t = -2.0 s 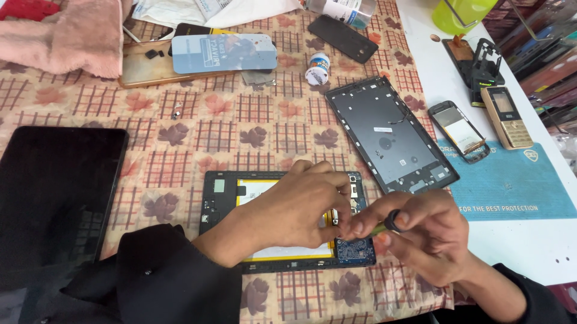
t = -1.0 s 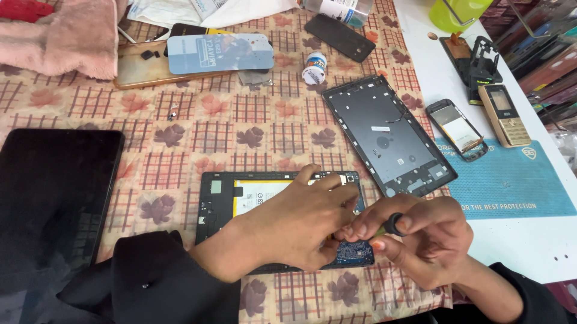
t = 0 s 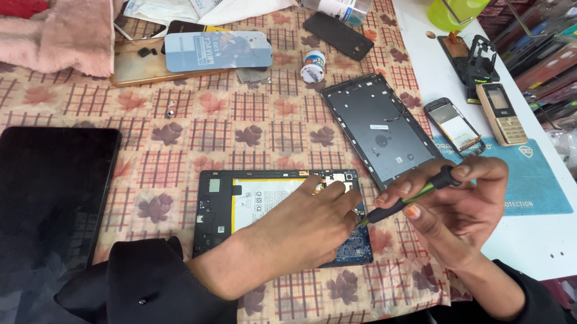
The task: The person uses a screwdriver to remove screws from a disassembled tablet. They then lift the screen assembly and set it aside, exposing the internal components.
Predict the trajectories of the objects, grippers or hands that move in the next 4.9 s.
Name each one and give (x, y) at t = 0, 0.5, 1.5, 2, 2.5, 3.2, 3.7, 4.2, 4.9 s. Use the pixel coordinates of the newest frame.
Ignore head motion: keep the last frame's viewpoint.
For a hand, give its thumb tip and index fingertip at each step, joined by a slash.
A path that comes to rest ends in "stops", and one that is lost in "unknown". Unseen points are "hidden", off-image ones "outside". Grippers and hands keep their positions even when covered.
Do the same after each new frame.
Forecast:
black and green screwdriver: (411, 197) (427, 187) (500, 143) (386, 173) (371, 214) (389, 178) (384, 167) (364, 157) (363, 155)
left hand: (329, 244)/(339, 224) (327, 235)/(335, 214) (346, 172)/(371, 140) (312, 196)/(320, 172) (302, 190)/(312, 176) stops
right hand: (411, 207)/(454, 176) (430, 197)/(483, 162) (500, 144)/outside (370, 186)/(415, 153) (357, 235)/(396, 195) (375, 188)/(417, 157) (377, 174)/(423, 153) (351, 169)/(385, 131) (360, 170)/(387, 131)

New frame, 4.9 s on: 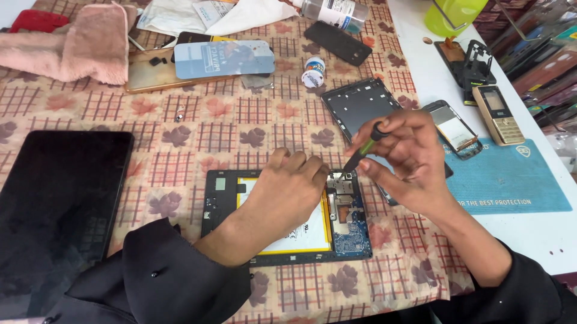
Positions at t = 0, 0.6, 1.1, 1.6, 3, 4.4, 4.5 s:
large black tablet: (59, 216) (82, 186) (90, 179) (38, 216) (36, 225) stops
left hand: (310, 187)/(320, 171) (129, 170)/(85, 106) (132, 173)/(96, 110) (114, 201)/(115, 136) (320, 192)/(319, 172) (319, 194)/(319, 179) (318, 194)/(319, 177)

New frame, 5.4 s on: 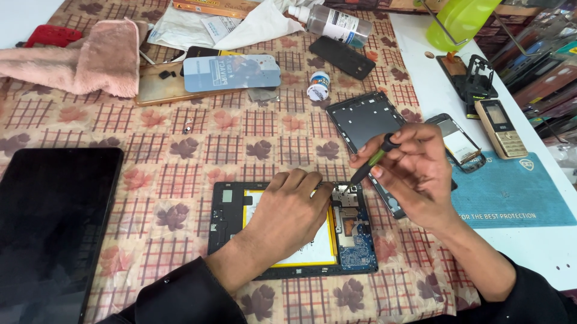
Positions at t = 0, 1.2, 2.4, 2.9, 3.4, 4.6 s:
left hand: (323, 204)/(324, 191) (97, 179)/(48, 156) (311, 186)/(308, 171) (328, 199)/(334, 191) (276, 175)/(279, 164) (119, 193)/(94, 147)
right hand: (372, 170)/(392, 139) (368, 172)/(386, 141) (366, 177)/(389, 141) stops

